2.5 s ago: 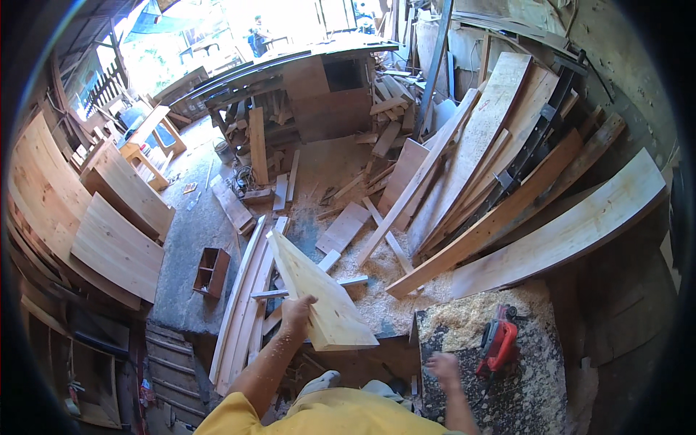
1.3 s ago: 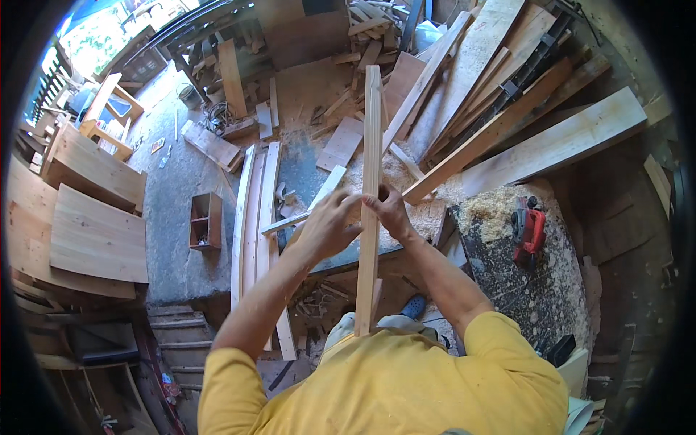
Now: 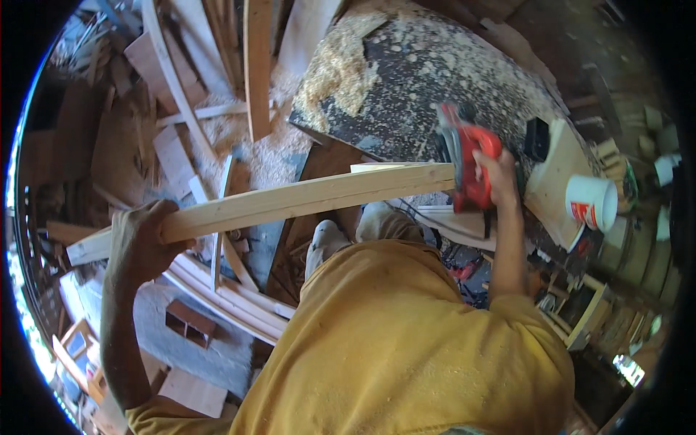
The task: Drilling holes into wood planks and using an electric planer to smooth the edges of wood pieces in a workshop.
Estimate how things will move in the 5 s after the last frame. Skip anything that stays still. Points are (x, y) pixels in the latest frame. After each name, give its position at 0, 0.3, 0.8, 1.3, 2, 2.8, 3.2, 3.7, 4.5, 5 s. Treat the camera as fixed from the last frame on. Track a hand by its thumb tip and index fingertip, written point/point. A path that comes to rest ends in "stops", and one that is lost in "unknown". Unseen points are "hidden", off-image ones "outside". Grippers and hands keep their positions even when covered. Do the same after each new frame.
framed pale wooden panel: (266, 207) (334, 161) (431, 139) (421, 134) (427, 135) (429, 134) (428, 132) (422, 127) (375, 95) (371, 89)
red electric planer: (470, 163) (510, 290) (522, 319) (571, 284) (560, 257) (553, 249) (550, 238) (543, 219) (507, 159) (485, 118)
left hand: (186, 245)/(173, 217) (247, 167)/(254, 130) (360, 103)/(377, 79) (353, 90)/(371, 62) (355, 88)/(371, 57) (359, 88)/(377, 60) (362, 87)/(379, 62) (366, 88)/(386, 59) (305, 48)/(250, 13) (289, 39)/(251, 14)
right hand: (475, 151)/(475, 146) (523, 278)/(528, 269) (530, 322)/(533, 316) (578, 322)/(582, 305) (572, 304)/(582, 275) (568, 297)/(575, 269) (567, 289)/(574, 256) (562, 275)/(567, 241) (542, 227)/(547, 193) (531, 193)/(532, 159)

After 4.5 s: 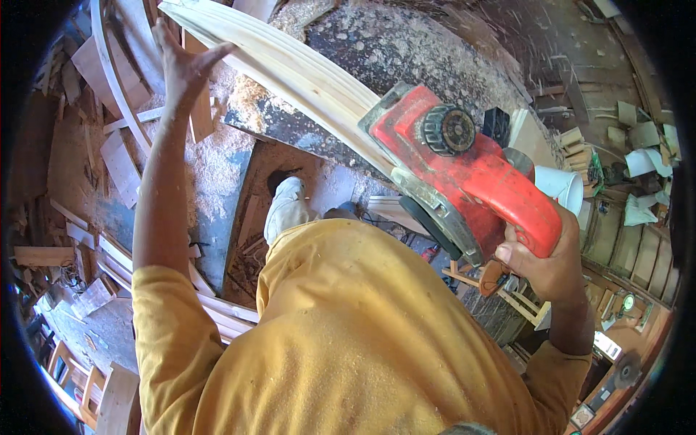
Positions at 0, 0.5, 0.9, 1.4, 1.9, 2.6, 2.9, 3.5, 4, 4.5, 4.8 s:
framed pale wooden panel: (315, 92) (313, 85) (290, 69) (281, 81) (285, 85) (336, 95) (354, 108) (346, 112) (361, 151) (272, 194) (195, 195)
red electric planer: (462, 176) (443, 138) (386, 87) (277, 19) outside outside outside (573, 231) (551, 270) (524, 206) (459, 121)
left hand: (239, 43)/(181, 10) (224, 34)/(190, 8) (228, 32)/outside (240, 36)/(195, 6) (236, 27)/(200, 4) (237, 37)/(230, 21) (177, 7)/(192, 0) (190, 5)/(201, 8) (312, 137)/(351, 95) (177, 210)/(185, 166) (139, 266)/(122, 229)
right hand: (499, 251)/(509, 211) (489, 217)/(493, 175) (440, 157)/(446, 114) (320, 39)/(334, 15) outside outside outside (595, 252)/(597, 239) (571, 289)/(569, 279) (543, 217)/(543, 204) (477, 115)/(477, 107)

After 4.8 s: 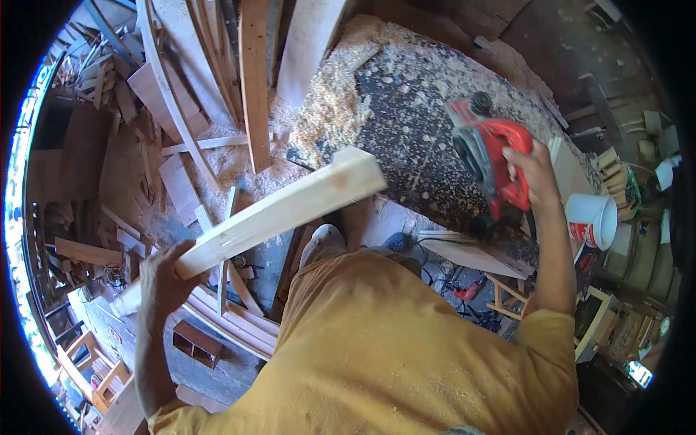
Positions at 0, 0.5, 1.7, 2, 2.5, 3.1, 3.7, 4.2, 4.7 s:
framed pale wooden panel: (261, 223) (243, 267) (288, 250) (314, 283) (375, 313) (460, 303) (462, 258) (469, 257) (471, 250)
red electric planer: (492, 158) (390, 77) (403, 89) stops
left hand: (203, 278)/(191, 245) (225, 345)/(203, 326) (220, 293)/(222, 269) (256, 308)/(260, 281) (342, 314)/(357, 298) (303, 285)/(298, 275) (399, 360)/(392, 350) outside outside
right hand: (507, 150)/(507, 142) (393, 70)/(397, 69) (352, 266)/(372, 244) (389, 315)/(412, 289) (448, 373)/(456, 359) (469, 329)/(477, 317) (481, 272)/(486, 260) (472, 293)/(474, 283) (455, 293)/(459, 283)

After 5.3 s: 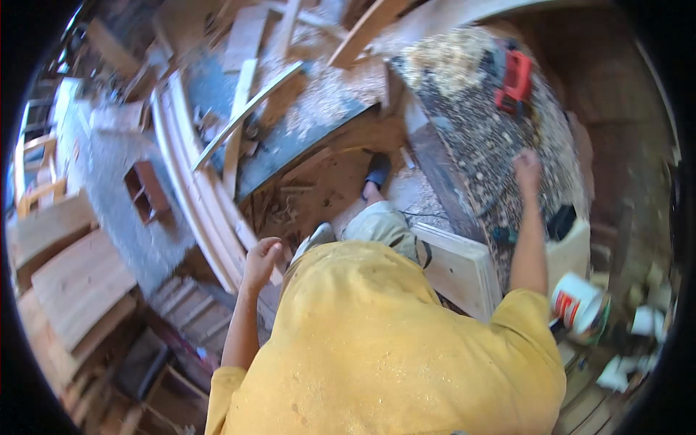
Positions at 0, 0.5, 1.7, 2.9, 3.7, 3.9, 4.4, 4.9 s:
red electric planer: (513, 79) (504, 71) (302, 105) (310, 108) stops
long narrow pale wooden plank: (246, 111) (246, 111) (246, 111) (246, 111) (246, 107) (254, 104) (361, 122) (480, 237)
left hand: (278, 246)/(279, 242) (302, 297)/(305, 299) (285, 321)/(289, 324) (256, 187)/(251, 183) (230, 132)/(226, 133) (242, 136)/(240, 142) (327, 158)/(330, 148) (364, 259)/(360, 242)
right hand: (515, 158)/(520, 152) (514, 64)/(513, 65) (304, 108)/(309, 106) (372, 320)/(372, 323) (390, 275)/(390, 277) (384, 262)/(385, 262) (375, 153)/(365, 144) (518, 214)/(515, 220)

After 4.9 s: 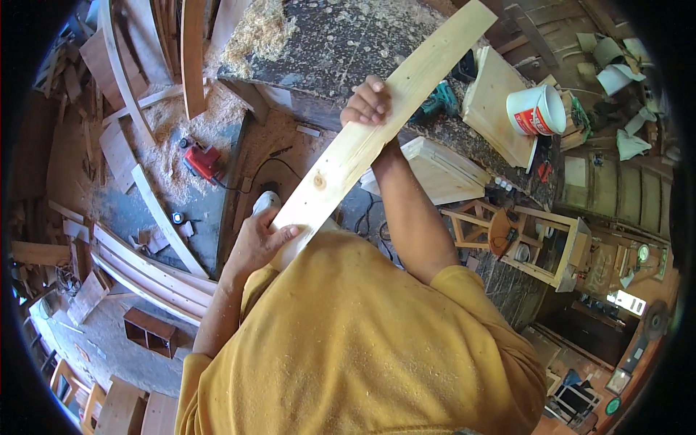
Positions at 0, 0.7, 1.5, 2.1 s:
long narrow pale wooden plank: (372, 128) (415, 82) (369, 101) (338, 71)
left hand: (299, 229)/(292, 220) (321, 183)/(307, 144) (308, 174)/(302, 177) (244, 118)/(259, 96)
right hand: (385, 83)/(382, 88) (448, 54)/(423, 48) (401, 113)/(397, 113) (409, 114)/(431, 131)

